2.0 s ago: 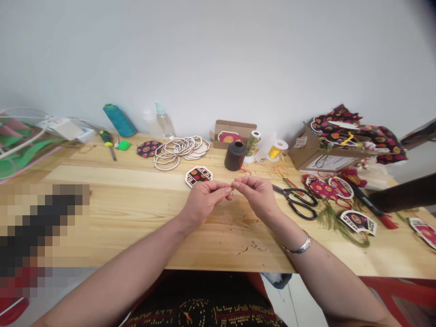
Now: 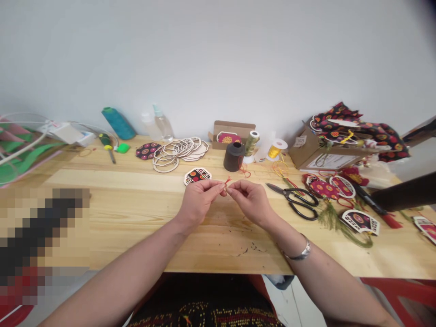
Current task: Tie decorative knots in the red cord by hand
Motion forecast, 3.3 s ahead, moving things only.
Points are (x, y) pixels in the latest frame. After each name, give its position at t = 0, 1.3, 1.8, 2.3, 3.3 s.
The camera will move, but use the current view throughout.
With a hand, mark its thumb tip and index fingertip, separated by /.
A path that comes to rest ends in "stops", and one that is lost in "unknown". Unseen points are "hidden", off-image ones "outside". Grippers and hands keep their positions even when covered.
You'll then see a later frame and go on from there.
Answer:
left hand: (225, 185)/(226, 188) (230, 190)/(231, 195) (230, 191)/(231, 198) (223, 181)/(224, 184) (228, 186)/(225, 193)
right hand: (228, 189)/(225, 194) (232, 187)/(232, 191) (237, 183)/(234, 187) (228, 198)/(227, 200) (232, 190)/(232, 194)

